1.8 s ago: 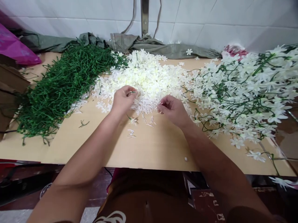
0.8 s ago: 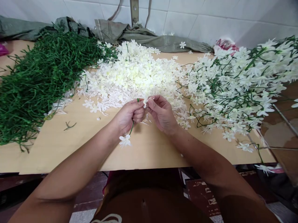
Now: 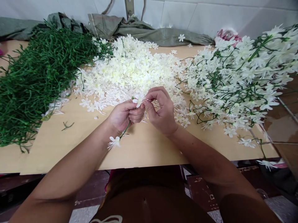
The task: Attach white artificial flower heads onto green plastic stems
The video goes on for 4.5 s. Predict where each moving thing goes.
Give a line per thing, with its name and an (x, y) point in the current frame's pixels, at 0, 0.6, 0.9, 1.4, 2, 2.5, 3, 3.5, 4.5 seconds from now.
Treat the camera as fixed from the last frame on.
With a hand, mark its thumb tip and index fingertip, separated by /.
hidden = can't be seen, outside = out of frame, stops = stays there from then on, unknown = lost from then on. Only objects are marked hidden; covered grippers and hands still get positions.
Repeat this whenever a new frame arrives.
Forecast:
white artificial flower head: (140, 101) (140, 101) (141, 102) (142, 103) (144, 104) (143, 104) (143, 105) (147, 99) (143, 102)
left hand: (141, 106)/(136, 111) (143, 107)/(136, 109) (142, 107)/(140, 101) (143, 106)/(139, 100) (146, 102)/(141, 103) (145, 104)/(138, 103) (146, 104)/(138, 103) (145, 103)/(142, 101) (135, 107)/(137, 105)
right hand: (146, 100)/(147, 104) (146, 100)/(149, 105) (146, 101)/(148, 106) (147, 101)/(148, 105) (147, 100)/(149, 104) (147, 101)/(147, 106) (147, 102)/(147, 108) (147, 99)/(152, 99) (143, 102)/(147, 108)

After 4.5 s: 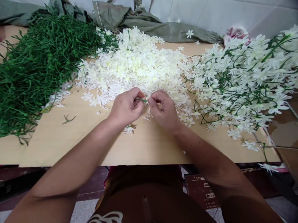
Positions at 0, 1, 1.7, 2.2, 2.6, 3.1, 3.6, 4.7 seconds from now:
green plastic stem with a white blossom: (132, 115) (127, 118) (125, 119) (127, 119) (124, 119) (124, 119) (128, 116) (134, 116)
left hand: (140, 103)/(142, 102) (146, 103)/(142, 103) (144, 101)/(142, 100) (144, 100)/(141, 100) (143, 102)/(141, 102) (143, 103)/(142, 103) (145, 97)/(140, 106) (149, 96)/(140, 107)
right hand: (148, 99)/(152, 106) (150, 102)/(154, 103) (143, 113)/(144, 107) (147, 105)/(149, 107) (143, 105)/(149, 107) (143, 104)/(150, 109) (148, 98)/(153, 107) (151, 98)/(155, 107)

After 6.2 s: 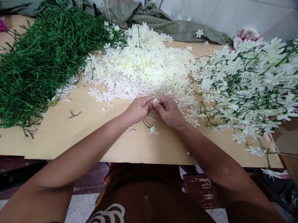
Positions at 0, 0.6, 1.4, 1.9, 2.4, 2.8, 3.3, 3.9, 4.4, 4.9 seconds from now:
left hand: (154, 102)/(147, 110) (160, 97)/(150, 108) (158, 98)/(151, 108) (161, 100)/(146, 108) (163, 103)/(145, 109) (161, 106)/(151, 112) (158, 108)/(149, 114) (155, 110)/(150, 115) (162, 103)/(149, 111) (159, 101)/(149, 109)
right hand: (151, 103)/(157, 110) (157, 99)/(159, 107) (156, 99)/(162, 105) (157, 100)/(165, 108) (157, 105)/(165, 110) (152, 107)/(160, 112) (153, 112)/(159, 114) (155, 111)/(157, 114) (154, 109)/(159, 111) (156, 104)/(159, 109)

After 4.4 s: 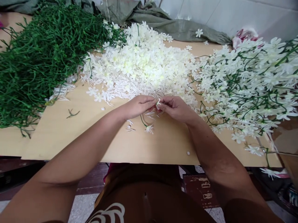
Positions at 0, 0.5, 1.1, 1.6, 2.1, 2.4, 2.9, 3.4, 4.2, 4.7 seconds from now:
green plastic stem with a white blossom: (141, 115) (142, 114) (145, 112) (167, 97) outside hidden hidden hidden hidden hidden
white artificial flower head: (158, 104) (158, 100) (158, 101) (196, 93) outside hidden hidden hidden hidden hidden
left hand: (162, 102)/(149, 110) (159, 100)/(149, 109) (161, 104)/(145, 110) (159, 96)/(153, 106) (159, 105)/(155, 110) (156, 102)/(154, 106) (153, 99)/(152, 104) (148, 94)/(150, 97) (145, 90)/(148, 88) (144, 90)/(146, 89)
right hand: (154, 108)/(159, 111) (156, 103)/(159, 109) (150, 106)/(156, 110) (188, 94)/(190, 102) outside (190, 121)/(193, 114) (163, 99)/(159, 93) (179, 100)/(176, 100) (159, 109)/(162, 101) (169, 96)/(166, 96)

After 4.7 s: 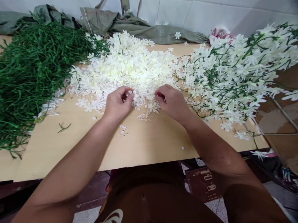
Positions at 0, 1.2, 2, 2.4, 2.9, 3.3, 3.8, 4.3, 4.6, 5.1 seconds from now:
white artificial flower head: hidden (152, 98) (140, 98) (143, 99) (140, 98) (138, 98) (138, 98) (157, 100) (154, 100) (152, 101)
left hand: (132, 95)/(134, 93) (131, 95)/(132, 93) (135, 100)/(139, 96) (134, 97)/(138, 93) (136, 100)/(137, 96) (136, 98)/(136, 95) (134, 99)/(134, 95) (80, 93)/(87, 91) (43, 92)/(55, 86) (47, 87)/(58, 88)
right hand: (156, 97)/(154, 98) (144, 95)/(144, 100) (142, 98)/(141, 100) (143, 97)/(143, 101) (141, 98)/(141, 102) (140, 97)/(139, 100) (138, 100)/(141, 105) (146, 96)/(150, 102) (143, 98)/(148, 104) (144, 99)/(149, 105)

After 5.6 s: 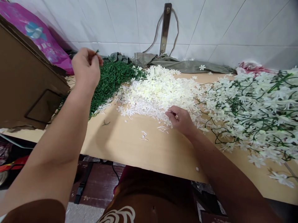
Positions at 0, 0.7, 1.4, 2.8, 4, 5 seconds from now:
white artificial flower head: (175, 116) (164, 114) (161, 115) (160, 115) (159, 112) (144, 114)
green plastic stem: (95, 54) (155, 120) (156, 121) (155, 122) (154, 119) (138, 111)
left hand: (98, 61)/(101, 60) (162, 117)/(157, 121) (162, 117)/(153, 121) (163, 117)/(154, 123) (162, 112)/(153, 119) (147, 103)/(146, 104)
right hand: (167, 112)/(170, 117) (161, 115)/(168, 119) (160, 117)/(166, 121) (157, 117)/(163, 121) (155, 113)/(161, 118) (163, 124)/(163, 126)

